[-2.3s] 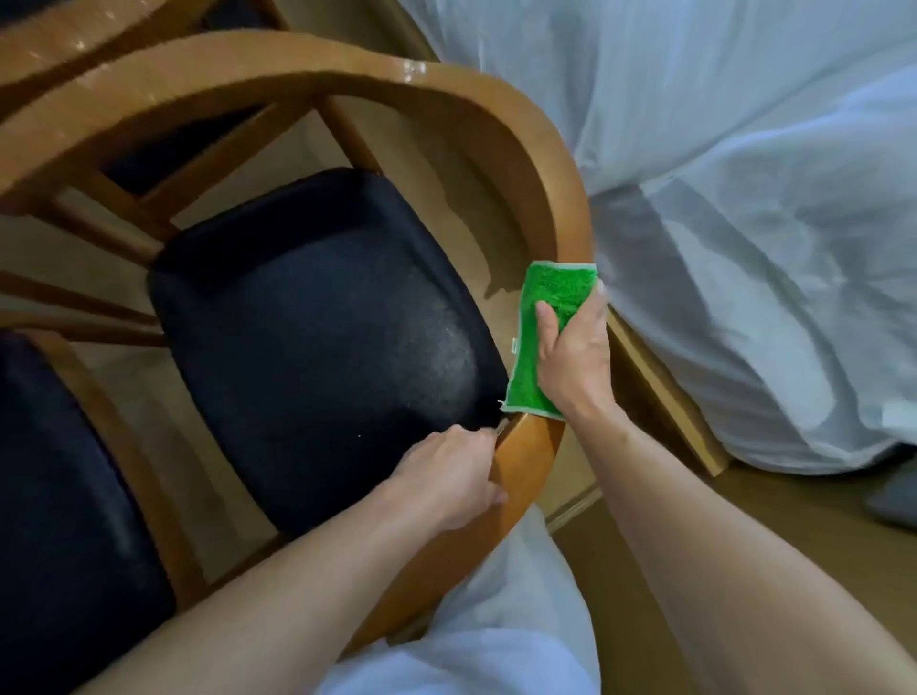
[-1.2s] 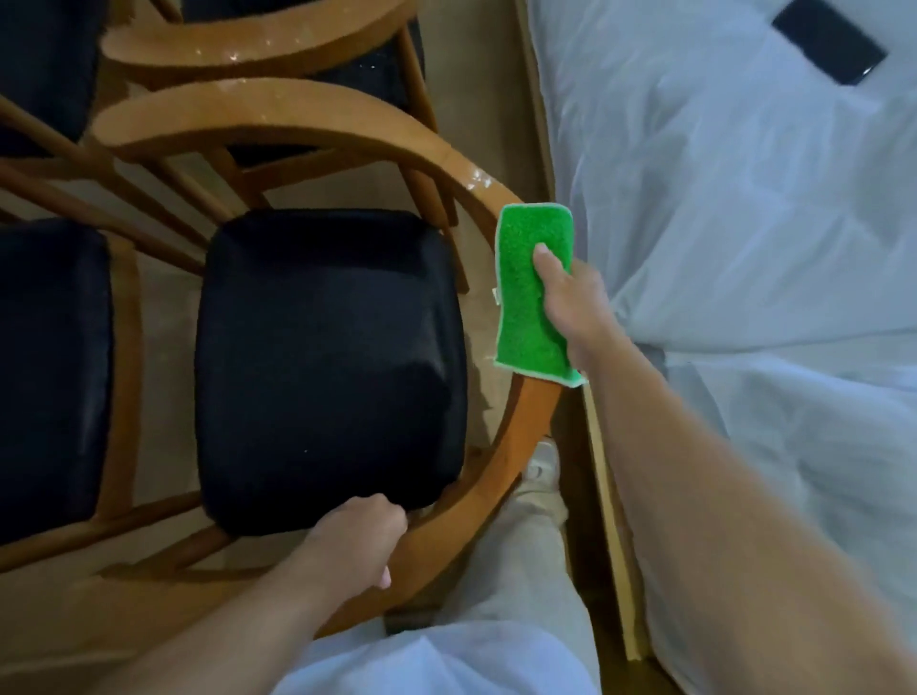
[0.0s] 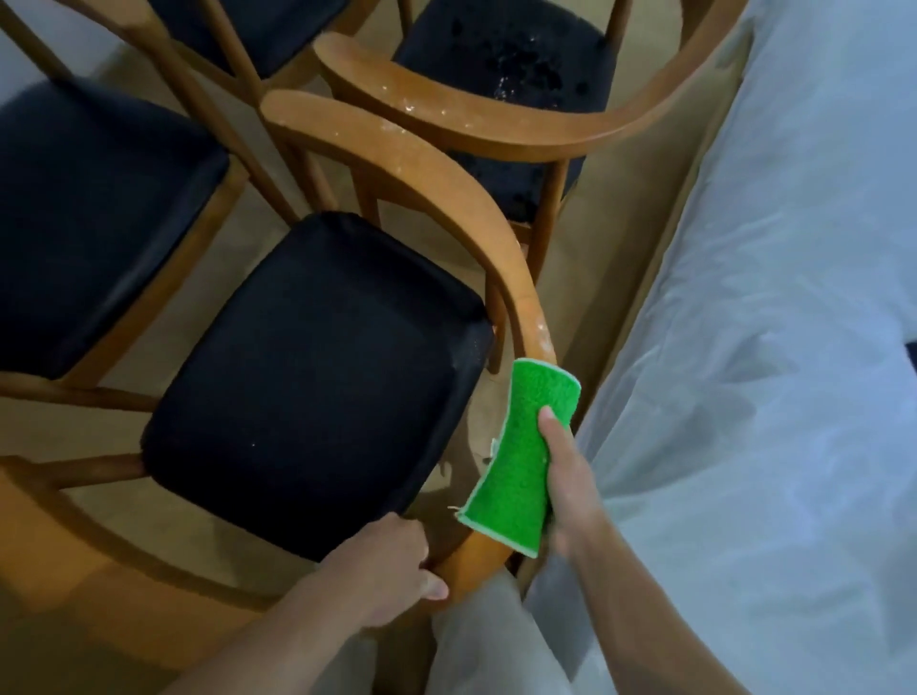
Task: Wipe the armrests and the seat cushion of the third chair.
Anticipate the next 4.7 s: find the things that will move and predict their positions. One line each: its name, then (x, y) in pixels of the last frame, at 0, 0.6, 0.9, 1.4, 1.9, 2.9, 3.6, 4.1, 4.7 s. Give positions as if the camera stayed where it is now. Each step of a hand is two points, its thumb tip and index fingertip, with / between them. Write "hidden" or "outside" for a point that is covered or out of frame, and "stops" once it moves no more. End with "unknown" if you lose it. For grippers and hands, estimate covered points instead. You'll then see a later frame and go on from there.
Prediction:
green cleaning cloth: (521, 456) (527, 371) (524, 354) (475, 222) (498, 208) (364, 136) (370, 146) (444, 187) (451, 200)
left hand: (452, 582)/(411, 575) (463, 408)/(452, 415) (352, 164)/(306, 110) (343, 143)/(315, 101) (339, 145)/(308, 103) (252, 84)/(268, 100) (232, 90)/(271, 114) (247, 114)/(276, 133) (330, 134)/(311, 119)
right hand: (530, 415)/(506, 426) (511, 322)/(529, 329) (506, 297)/(525, 321) (456, 162)/(476, 186) (514, 166)/(492, 203) (315, 136)/(313, 97) (353, 178)/(305, 106) (455, 245)/(406, 188) (422, 204)/(431, 150)

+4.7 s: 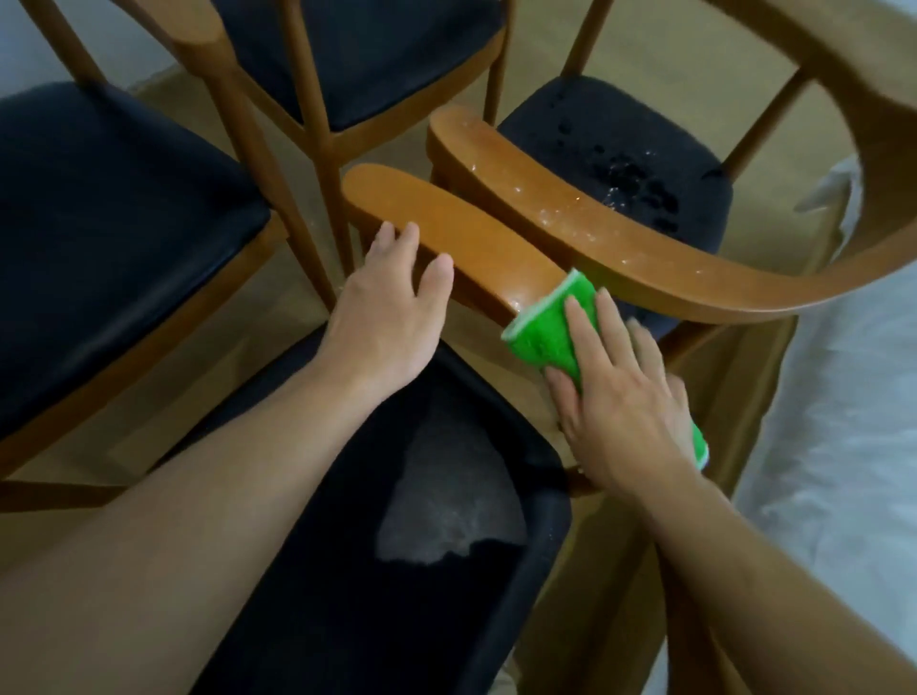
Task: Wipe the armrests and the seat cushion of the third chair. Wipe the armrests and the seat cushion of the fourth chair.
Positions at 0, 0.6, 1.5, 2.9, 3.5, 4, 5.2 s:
green cleaning cloth: (599, 370) (638, 442) (721, 123) (486, 167) (598, 233) (779, 287) outside
left hand: (445, 249)/(412, 215) (561, 312)/(490, 273) (541, 315)/(510, 277) (510, 319)/(460, 282) (536, 186)/(493, 154) (615, 208)/(523, 196) (750, 267)/(697, 276)
right hand: (550, 365)/(578, 291) (632, 370)/(635, 368) (785, 71)/(692, 116) (479, 217)/(441, 165) (540, 241)/(535, 178) (751, 252)/(744, 298) (913, 194)/(877, 196)

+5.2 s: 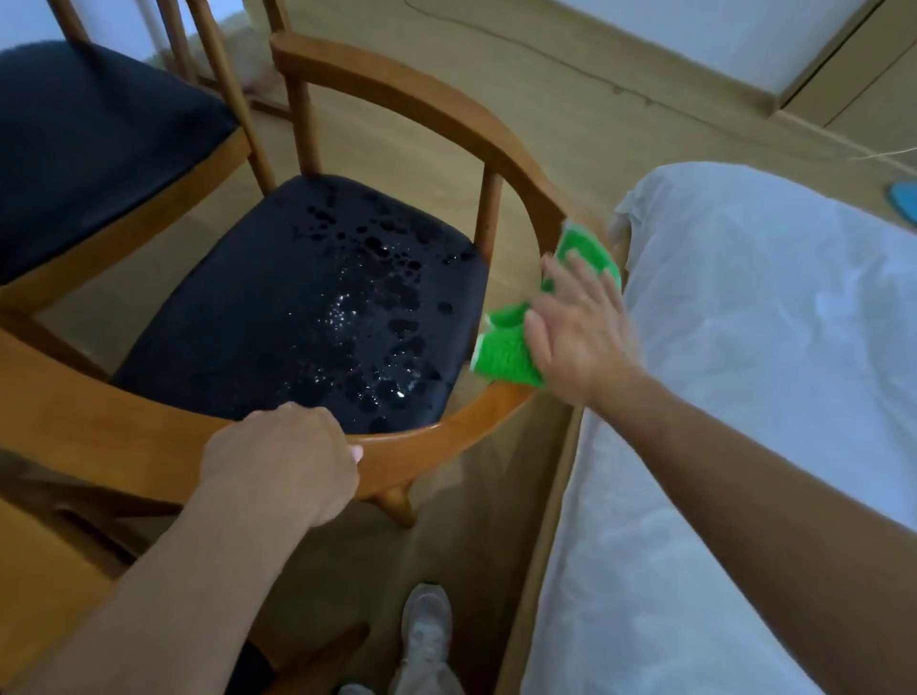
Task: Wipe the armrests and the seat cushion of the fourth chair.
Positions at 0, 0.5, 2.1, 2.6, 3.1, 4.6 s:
green cleaning cloth: (552, 312) (533, 345) (563, 230) (524, 189) (488, 151) (407, 93)
left hand: (359, 434)/(315, 449) (458, 434)/(439, 442) (595, 237)/(561, 210) unknown
right hand: (530, 312)/(525, 304) (525, 355)/(594, 323) (551, 219)/(545, 223) unknown

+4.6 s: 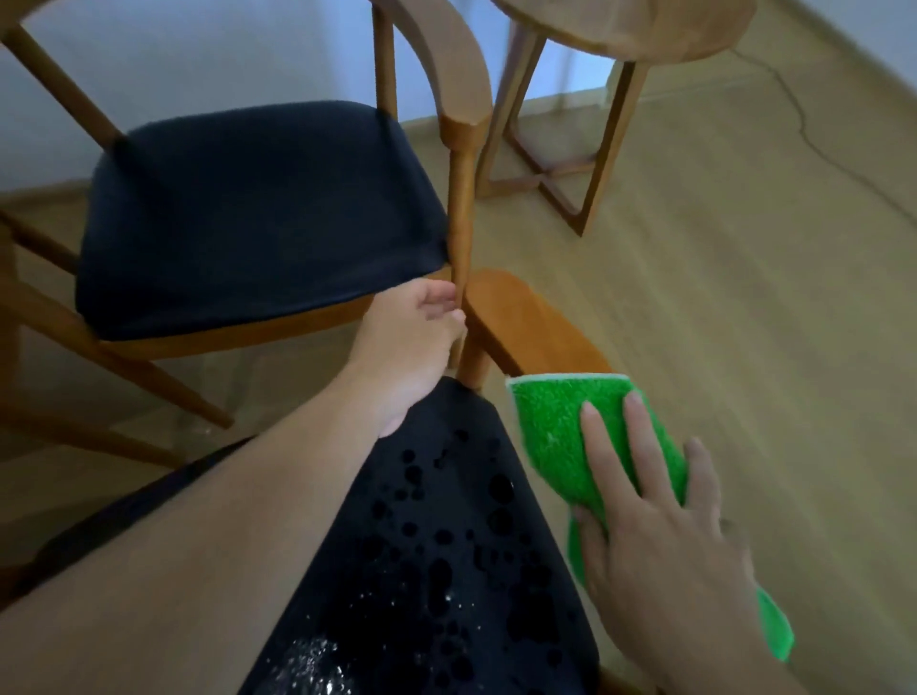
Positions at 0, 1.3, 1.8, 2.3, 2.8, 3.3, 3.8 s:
green cleaning cloth: (630, 502) (389, 461) (314, 619) outside (215, 603) (190, 576) outside
left hand: (457, 307)/(464, 279) (104, 600)/(49, 549) (118, 609)/(55, 547) (115, 606)/(55, 555) (74, 602)/(73, 573) outside outside
right hand: (558, 517)/(582, 407) (347, 469)/(349, 417) (277, 686)/(250, 610) outside (145, 643)/(161, 562) (131, 562)/(141, 504) outside

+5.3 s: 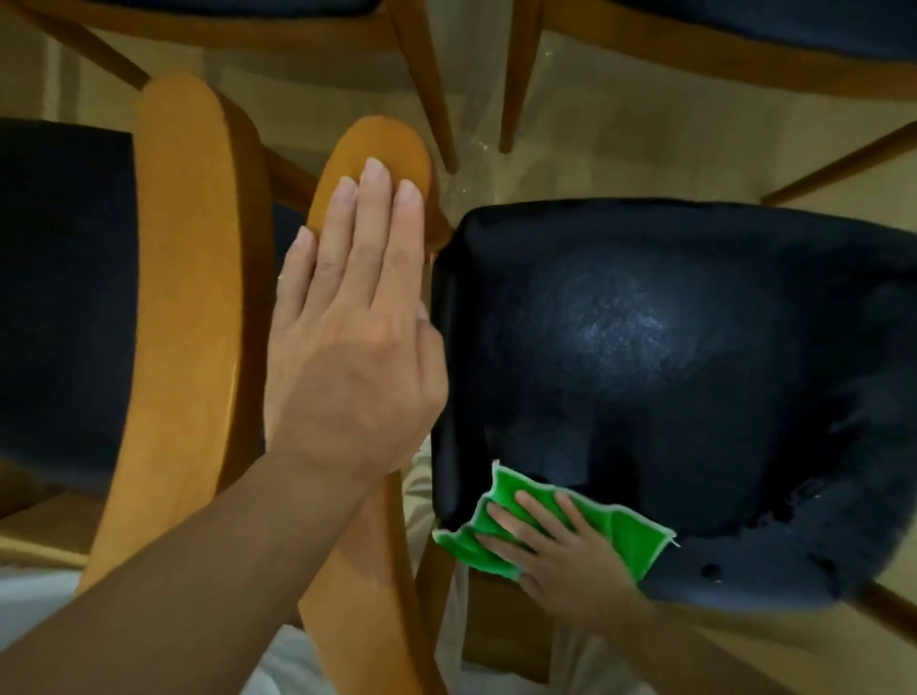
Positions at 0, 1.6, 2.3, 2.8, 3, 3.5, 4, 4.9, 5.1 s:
green cleaning cloth: (556, 533) (532, 409) (619, 392) (575, 478) (806, 401) (724, 487) (730, 535) (775, 505) (857, 379)
left hand: (411, 290)/(389, 178) (417, 299)/(398, 178) (413, 293)/(379, 173) (529, 342)/(526, 227) (694, 383)/(706, 285) (663, 428)/(702, 278) (670, 430)/(698, 280) (599, 341)/(590, 226) (541, 329)/(493, 226)
right hand: (518, 573)/(482, 526) (478, 409)/(462, 355) (588, 380)/(581, 328) (552, 496)/(542, 439) (774, 377)/(805, 325) (685, 473)/(714, 419) (742, 518)/(779, 536) (781, 466)/(841, 483) (856, 340)/outside

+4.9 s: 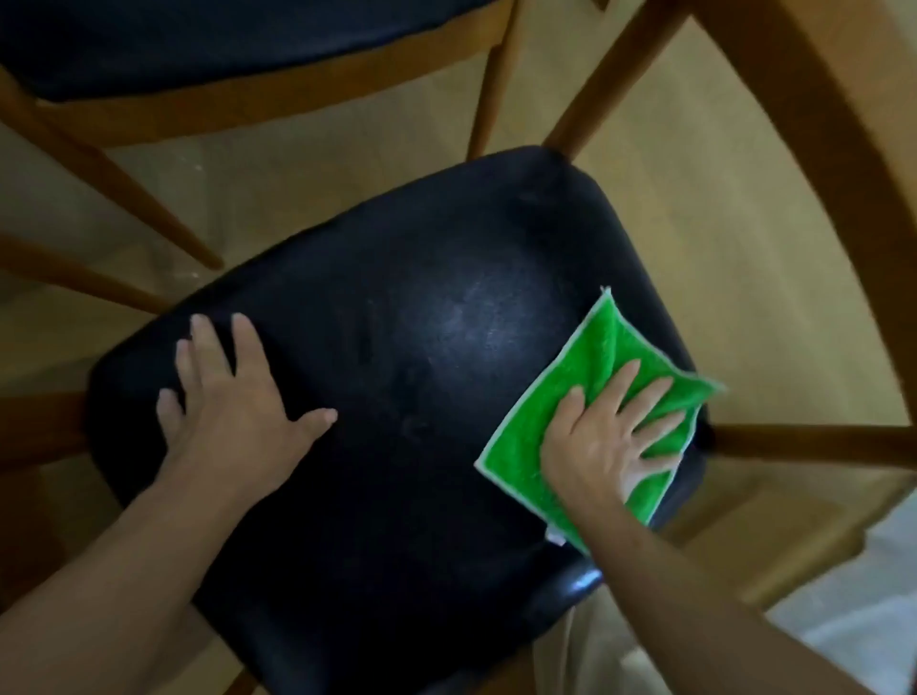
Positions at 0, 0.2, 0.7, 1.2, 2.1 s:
green cleaning cloth: (599, 427) (571, 280) (287, 422) (344, 385) (423, 490)
left hand: (334, 401)/(232, 304) (272, 430)/(131, 366) (169, 451)/(68, 378) (204, 464)/(149, 418) (359, 563)/(376, 553)
right hand: (574, 391)/(628, 368) (542, 252)/(589, 221) (225, 446)/(172, 390) (288, 379)/(298, 308) (485, 475)/(477, 481)

